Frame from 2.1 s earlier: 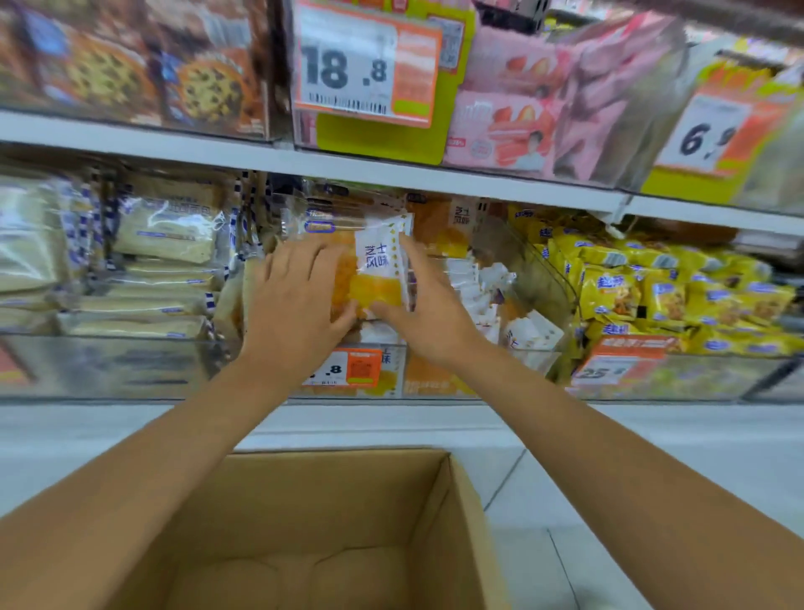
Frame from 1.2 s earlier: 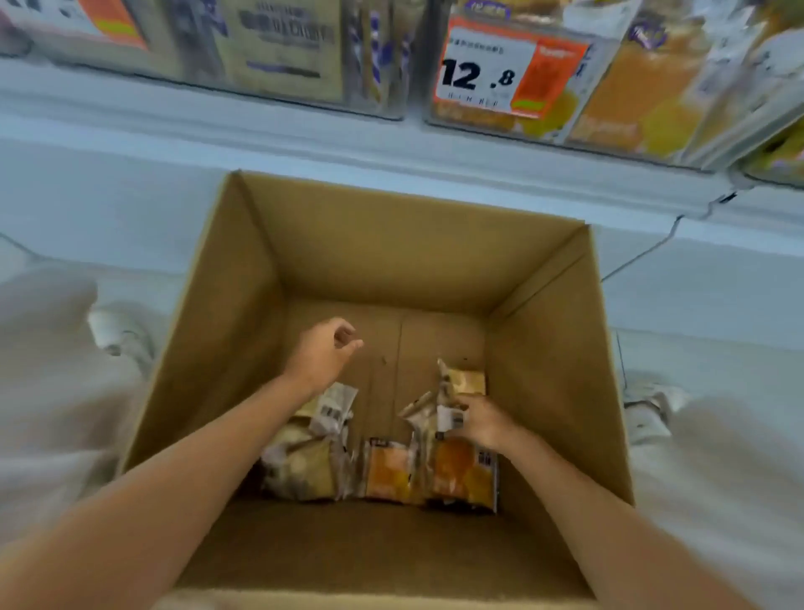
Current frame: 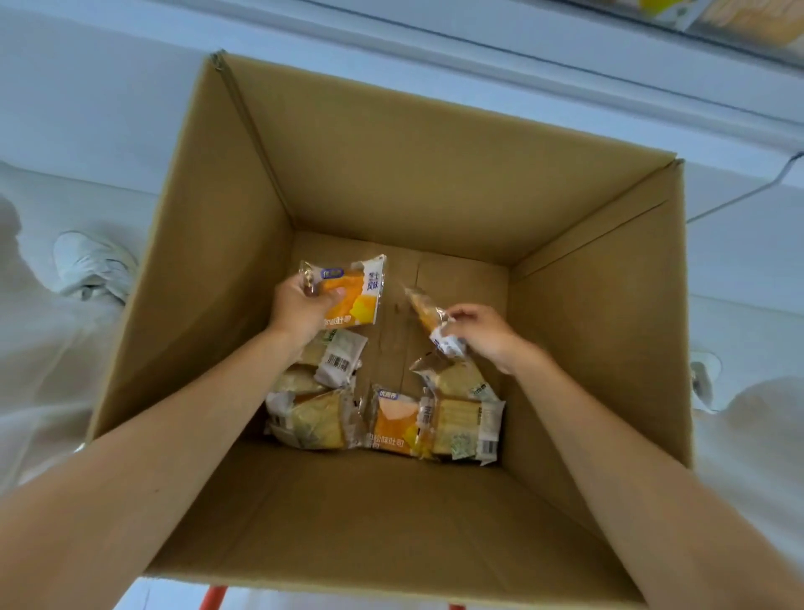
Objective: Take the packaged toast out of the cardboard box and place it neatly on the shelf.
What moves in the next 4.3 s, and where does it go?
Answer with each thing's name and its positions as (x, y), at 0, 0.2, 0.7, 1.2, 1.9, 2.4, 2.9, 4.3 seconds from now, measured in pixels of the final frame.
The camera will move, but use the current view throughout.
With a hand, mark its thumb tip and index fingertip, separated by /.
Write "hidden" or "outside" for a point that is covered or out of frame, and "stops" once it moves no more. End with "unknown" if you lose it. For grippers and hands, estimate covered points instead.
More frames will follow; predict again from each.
orange toast packet: (347, 293) (348, 258) (465, 146) hidden hidden hidden hidden hidden
orange toast packet: (433, 322) (416, 302) (469, 216) outside outside outside outside outside
left hand: (343, 291)/(333, 281) (346, 239)/(349, 254) (418, 120)/(452, 169) unknown
right hand: (440, 333)/(438, 323) (442, 285)/(433, 289) (519, 133)/(502, 173) outside outside outside outside outside

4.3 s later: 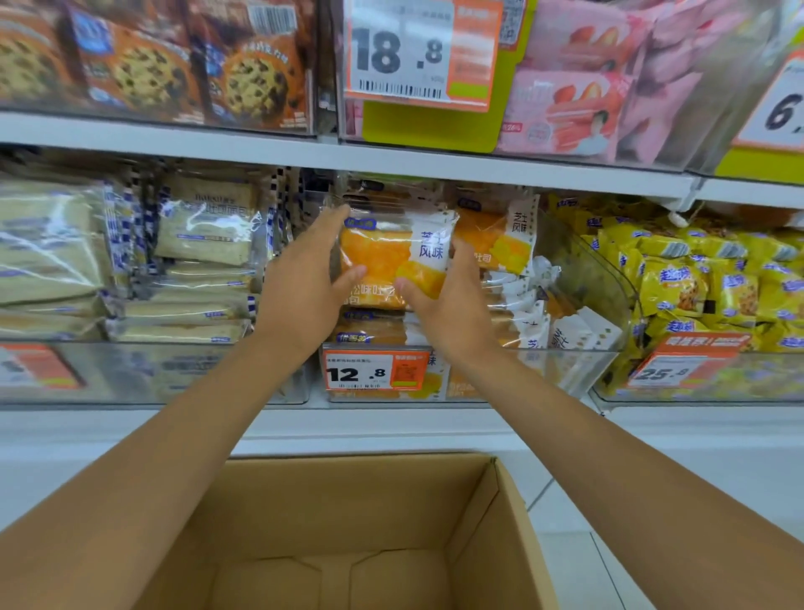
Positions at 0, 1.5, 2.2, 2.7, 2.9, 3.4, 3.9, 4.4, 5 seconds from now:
orange toast packet: hidden outside outside outside outside outside (357, 523) hidden hidden
orange toast packet: outside outside outside outside outside outside (409, 551) (537, 272) (501, 250)
left hand: (364, 266)/(344, 202) outside outside outside outside outside (385, 484)/(377, 474) (426, 297)/(412, 230) (416, 300)/(407, 237)
right hand: (397, 277)/(445, 236) outside outside outside outside (316, 606)/(330, 601) (411, 491)/(421, 482) (561, 215)/(576, 241) (515, 223)/(547, 219)

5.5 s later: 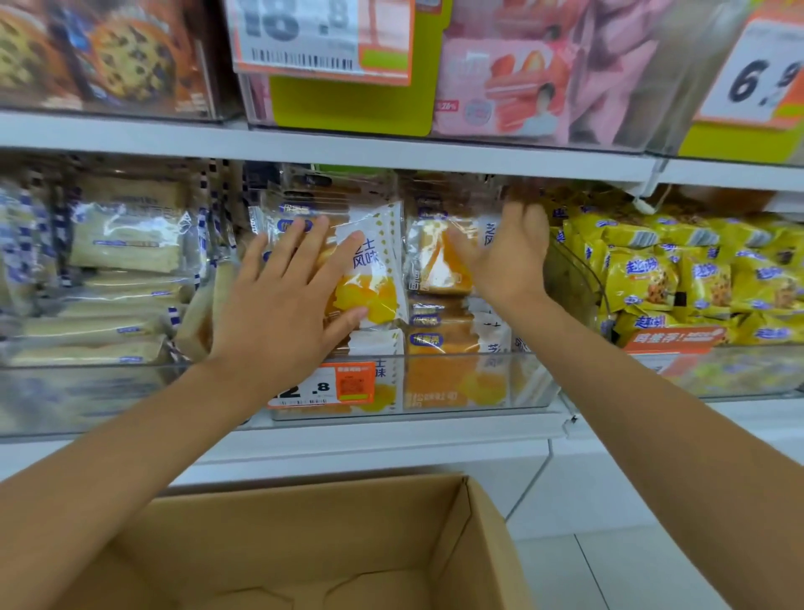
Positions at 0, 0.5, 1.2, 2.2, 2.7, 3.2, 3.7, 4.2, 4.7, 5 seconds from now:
orange toast packet: (345, 270) (330, 273) (334, 286) hidden hidden hidden hidden hidden (322, 287) (322, 287)
orange toast packet: outside outside outside outside outside outside outside outside outside (441, 401)
left hand: (361, 301)/(350, 234) (307, 289)/(249, 232) (296, 286)/(276, 211) outside outside outside outside outside (277, 579)/(299, 584) (416, 357)/(397, 363)
right hand: (451, 227)/(501, 209) (384, 249)/(406, 238) (365, 280)/(394, 263) outside outside outside outside outside (332, 575)/(335, 562) (451, 364)/(479, 340)

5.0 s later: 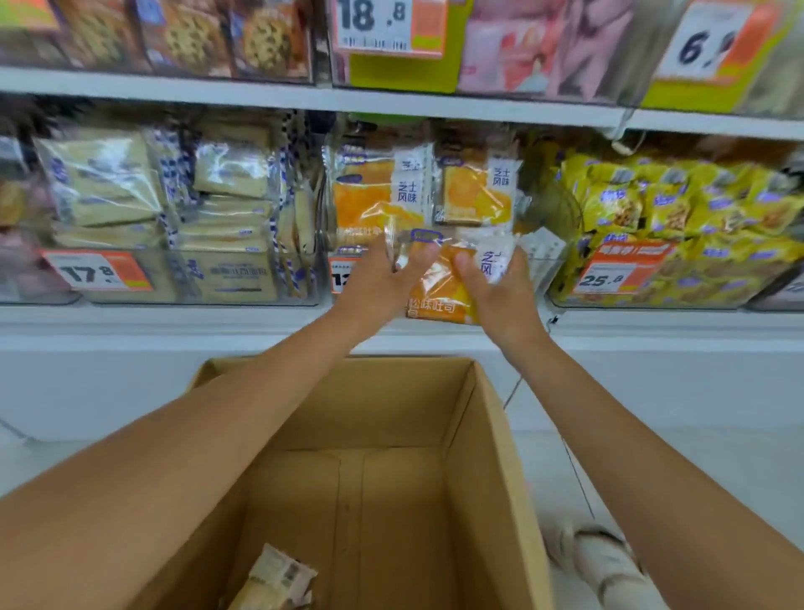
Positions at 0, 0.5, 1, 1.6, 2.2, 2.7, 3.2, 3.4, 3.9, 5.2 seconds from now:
orange toast packet: (452, 274) (479, 198) (476, 198) (475, 206) stops
orange toast packet: (274, 581) (274, 581) (274, 581) (274, 581) (279, 577) (312, 536) (347, 499) (346, 517) (336, 499) (371, 504)
orange toast packet: outside outside outside outside outside outside outside outside outside (311, 508)
left hand: (438, 246)/(424, 255) (450, 218)/(435, 154) (452, 219)/(433, 162) (377, 367)/(372, 343) outside/(290, 593) (300, 522)/(301, 522) (323, 470)/(326, 501) (337, 463)/(325, 494) (325, 497)/(323, 486) (308, 464)/(336, 494)
right hand: (460, 254)/(480, 244) (485, 186)/(508, 179) (480, 190)/(508, 191) (402, 353)/(410, 347) (356, 544)/(362, 539) (345, 574)/(334, 514) (357, 472)/(355, 478) (350, 489)/(352, 471) (335, 476)/(340, 467) (363, 487)/(376, 483)

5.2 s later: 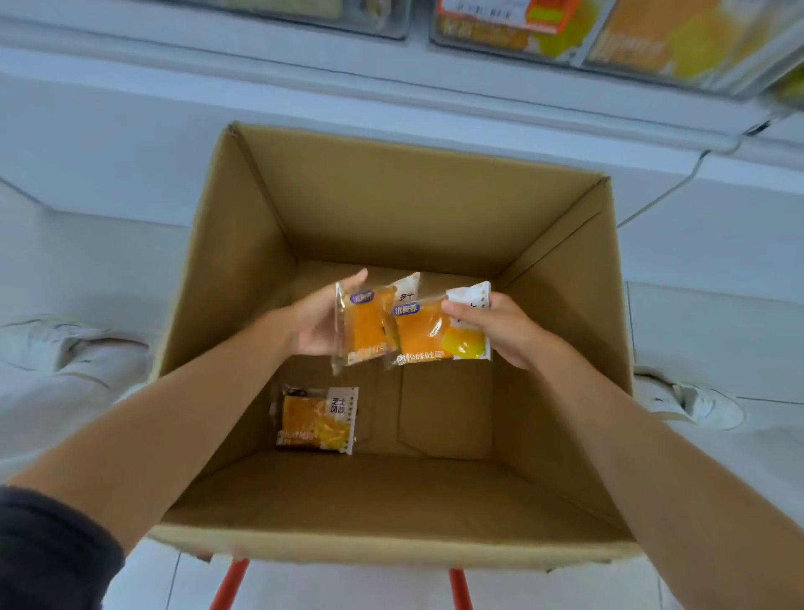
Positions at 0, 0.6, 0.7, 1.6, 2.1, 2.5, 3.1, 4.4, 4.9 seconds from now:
orange toast packet: (440, 327) (461, 284) (483, 273) outside outside outside outside stops
orange toast packet: (372, 321) (430, 277) (458, 265) hidden hidden hidden hidden hidden hidden
orange toast packet: (317, 419) (317, 419) (317, 419) hidden hidden hidden hidden (318, 422) (381, 356)
left hand: (369, 276)/(397, 311) (473, 233)/(442, 243) (488, 226)/(461, 223) outside outside outside outside (326, 410)/(329, 386) (368, 361)/(372, 354)
right hand: (438, 310)/(442, 306) (469, 237)/(470, 246) (490, 216)/(499, 233) outside outside outside outside (390, 374)/(397, 365) (392, 376)/(400, 327)

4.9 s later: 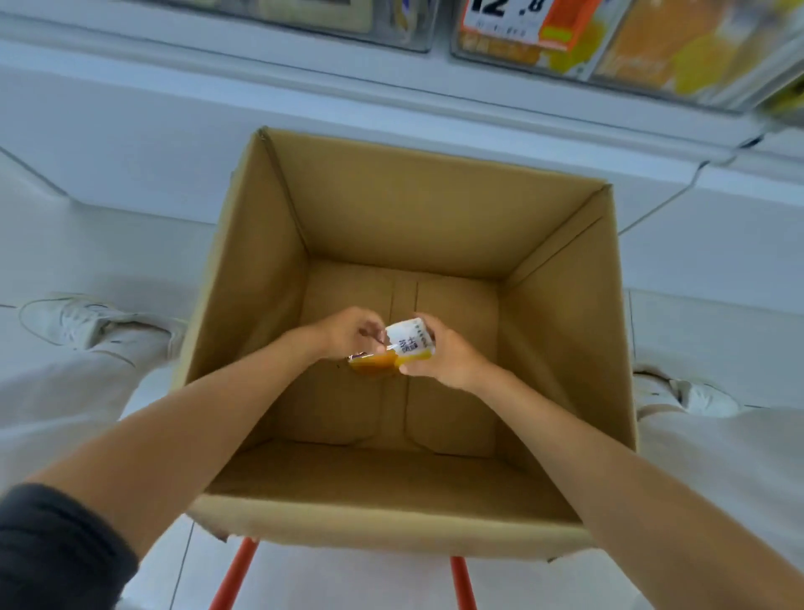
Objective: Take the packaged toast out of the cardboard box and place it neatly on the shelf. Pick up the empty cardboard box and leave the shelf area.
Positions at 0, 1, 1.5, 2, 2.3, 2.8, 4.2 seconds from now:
cardboard box: (404, 352) (404, 352) (404, 352) (404, 352) (404, 352) (404, 352) (458, 359)
orange toast packet: (392, 348) outside outside stops
left hand: (379, 354)/(382, 347) outside outside outside outside outside (305, 361)/(309, 356)
right hand: (401, 367)/(410, 323) outside outside outside outside outside (623, 457)/(626, 448)

